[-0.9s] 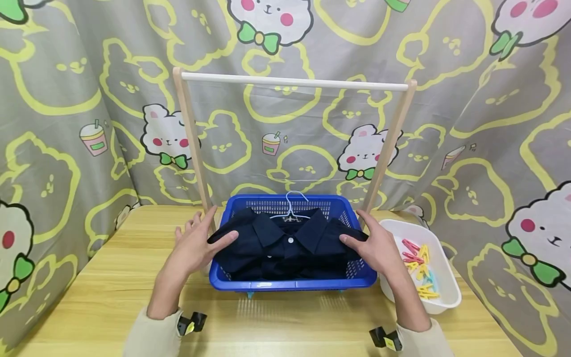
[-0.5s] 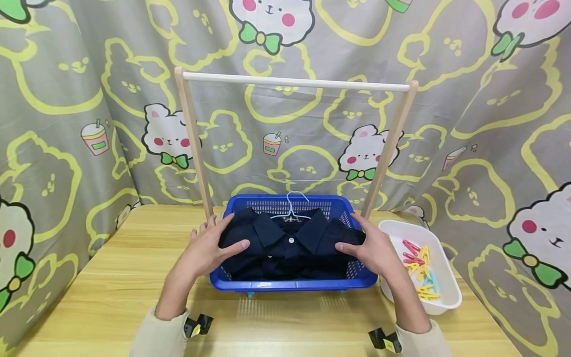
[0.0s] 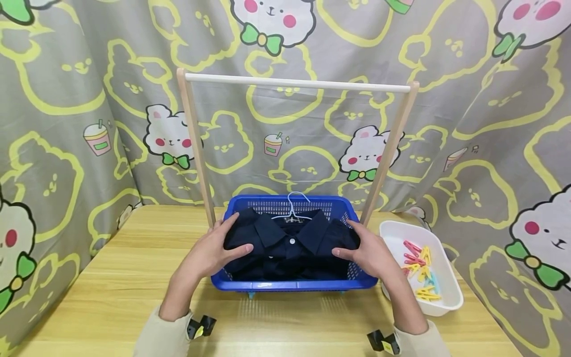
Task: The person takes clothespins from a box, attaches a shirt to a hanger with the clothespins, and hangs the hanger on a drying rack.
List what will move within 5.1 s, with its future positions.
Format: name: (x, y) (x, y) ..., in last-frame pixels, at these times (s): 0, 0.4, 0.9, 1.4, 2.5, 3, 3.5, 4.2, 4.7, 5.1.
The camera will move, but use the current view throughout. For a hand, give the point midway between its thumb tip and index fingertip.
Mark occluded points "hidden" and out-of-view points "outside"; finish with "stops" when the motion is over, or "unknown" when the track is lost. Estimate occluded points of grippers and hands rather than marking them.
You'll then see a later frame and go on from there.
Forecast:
navy collared shirt: (291, 248) (291, 248) (292, 248) (292, 248) (292, 246) (292, 246) (293, 246) (296, 242) (298, 239) (300, 238)
light blue wire hanger: (293, 211) (293, 211) (292, 211) (292, 211) (295, 197) (295, 197) (296, 196) (300, 190) (304, 186) (306, 184)
left hand: (244, 230) (247, 232) (244, 238) (243, 241) (241, 240) (241, 240) (244, 236) (241, 223) (238, 219) (238, 218)
right hand: (342, 237) (341, 240) (341, 242) (341, 243) (341, 238) (351, 229) (352, 227) (360, 220) (364, 219) (366, 216)

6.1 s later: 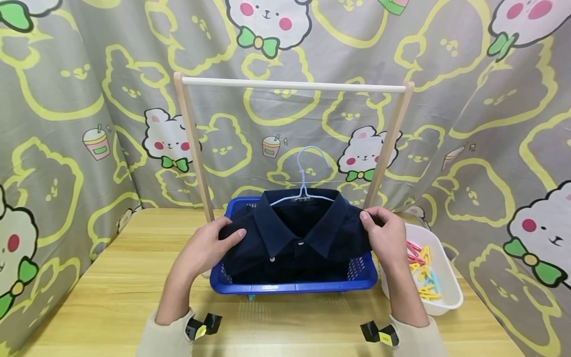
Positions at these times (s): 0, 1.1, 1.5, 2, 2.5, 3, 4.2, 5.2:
right hand: (365, 214) (363, 215) (364, 215) (364, 215) (363, 216) (362, 214) (404, 227) (408, 259)

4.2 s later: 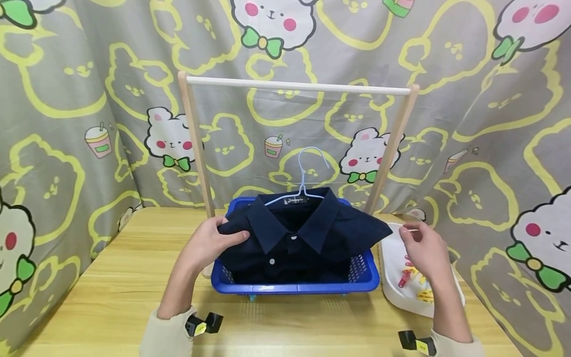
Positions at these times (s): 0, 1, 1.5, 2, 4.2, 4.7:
red clothespin: (404, 279) (404, 279) (404, 279) (404, 279) (392, 276) (390, 274)
right hand: (407, 229) (410, 262) unknown

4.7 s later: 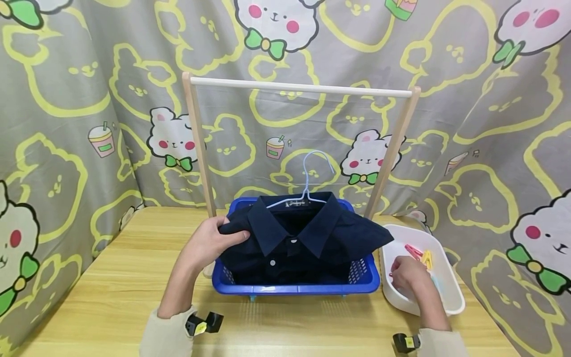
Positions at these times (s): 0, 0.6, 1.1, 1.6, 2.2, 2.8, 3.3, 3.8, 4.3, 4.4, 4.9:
red clothespin: (391, 275) (390, 273) (394, 273) (403, 256) (410, 242) (413, 229) (415, 222) (406, 209) (380, 198) (374, 197) (344, 192)
right hand: (397, 279) (396, 279) (397, 277) (401, 266) (406, 245) (409, 227) (411, 216) (403, 206) (378, 190) (373, 188) (344, 182)

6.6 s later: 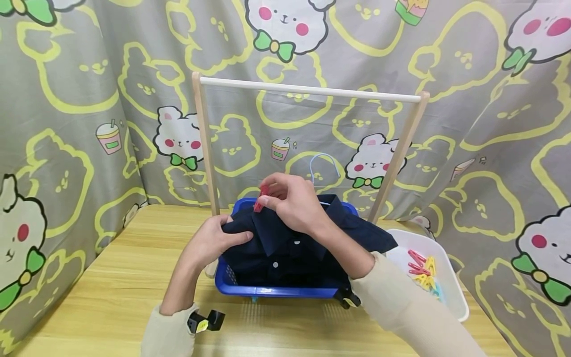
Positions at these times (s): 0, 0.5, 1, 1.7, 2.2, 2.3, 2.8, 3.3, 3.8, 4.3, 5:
light blue wire hanger: (313, 182) (313, 190) (313, 190) (313, 191) (316, 192) stops
red clothespin: (260, 200) (255, 207) (254, 207) (253, 210) stops
right hand: (259, 195) (255, 201) (254, 203) (254, 206) (256, 208) (256, 208) (254, 207) (250, 203) stops

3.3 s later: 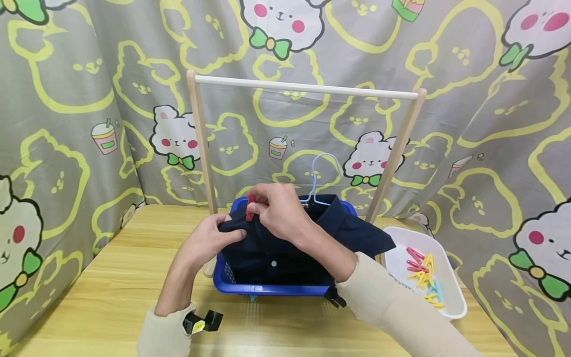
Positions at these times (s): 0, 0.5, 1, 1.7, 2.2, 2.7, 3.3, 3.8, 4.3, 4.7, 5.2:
light blue wire hanger: (314, 191) (314, 191) (315, 192) (314, 193) (315, 179) (311, 170) (306, 192) stops
red clothespin: (250, 209) (250, 210) (249, 210) (248, 210) (247, 210) (245, 210) (242, 209) (240, 209) stops
right hand: (246, 203) (246, 203) (244, 203) (244, 199) (264, 193) (288, 189) (319, 184) (342, 188) (365, 193) (382, 205) (395, 224)

